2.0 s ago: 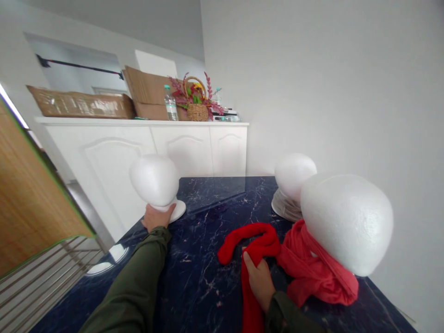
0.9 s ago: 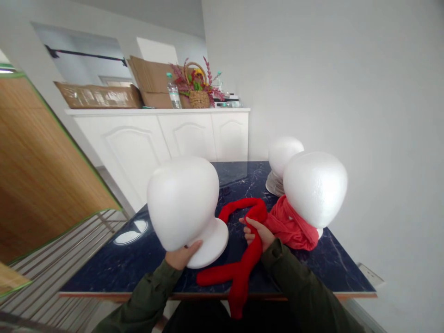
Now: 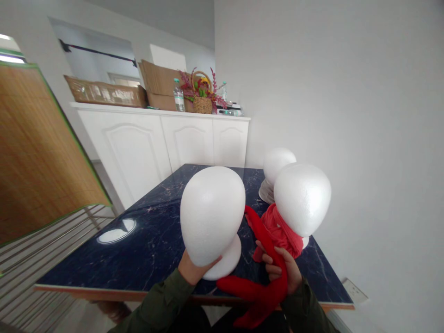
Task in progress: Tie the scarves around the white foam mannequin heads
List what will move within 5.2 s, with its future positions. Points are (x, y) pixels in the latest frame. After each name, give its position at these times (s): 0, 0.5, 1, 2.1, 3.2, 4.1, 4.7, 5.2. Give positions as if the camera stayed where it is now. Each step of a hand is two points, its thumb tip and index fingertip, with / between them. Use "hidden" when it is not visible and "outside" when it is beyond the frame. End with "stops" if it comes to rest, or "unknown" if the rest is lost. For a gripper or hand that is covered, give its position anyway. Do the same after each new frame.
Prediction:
bright red scarf: (275, 261) (273, 265) (265, 255) (213, 282) (212, 288) (205, 303) (218, 283) (211, 284)
right hand: (273, 248)/(260, 244) (268, 249)/(257, 246) (267, 251)/(260, 257) (218, 284)/(214, 290) (245, 257)/(248, 270) (221, 312)/(217, 302) (298, 321)/(288, 305) (335, 276)/(340, 270)

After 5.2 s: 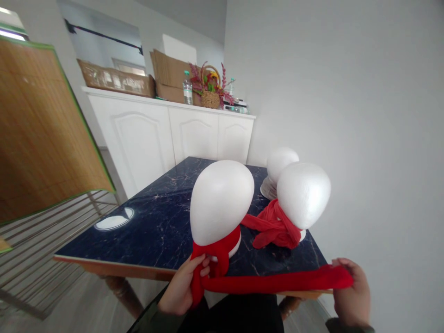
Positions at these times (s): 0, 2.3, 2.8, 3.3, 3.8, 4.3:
white foam mannequin head: (221, 205) (343, 245) (336, 241) stops
bright red scarf: (219, 262) (312, 279) (312, 285) (300, 277) stops
left hand: (208, 254)/(204, 263) (302, 281)/(292, 244) (294, 281)/(287, 243) (241, 253)/(242, 239) (220, 248)/(229, 239) (220, 248)/(228, 239)

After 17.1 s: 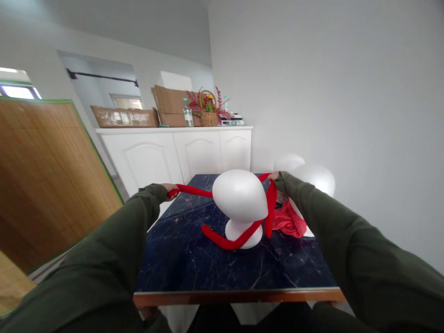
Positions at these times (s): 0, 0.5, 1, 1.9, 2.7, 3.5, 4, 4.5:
white foam mannequin head: (241, 203) (241, 203) (241, 203) (239, 200) hidden hidden (182, 180) (182, 180)
bright red scarf: hidden (260, 99) (189, 235) (203, 232) stops
white foam mannequin head: (318, 188) (318, 188) (318, 188) (318, 188) (318, 188) (318, 188) (318, 188) (310, 196)

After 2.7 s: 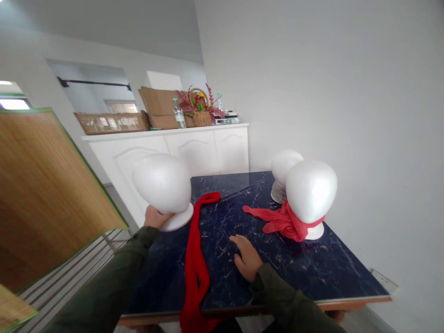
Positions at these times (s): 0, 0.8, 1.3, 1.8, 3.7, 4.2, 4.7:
white foam mannequin head: (312, 194) (312, 194) (312, 194) (311, 196) (250, 215) stops
coral pink scarf: (287, 222) (287, 222) (287, 222) (288, 218) (219, 186) (210, 235) (216, 228)
right hand: (239, 258)/(228, 241) (248, 246)/(244, 239) (318, 222)/(317, 221) (312, 221)/(310, 222) (252, 220)/(234, 225) (216, 295)/(208, 286) (270, 246)/(273, 230)

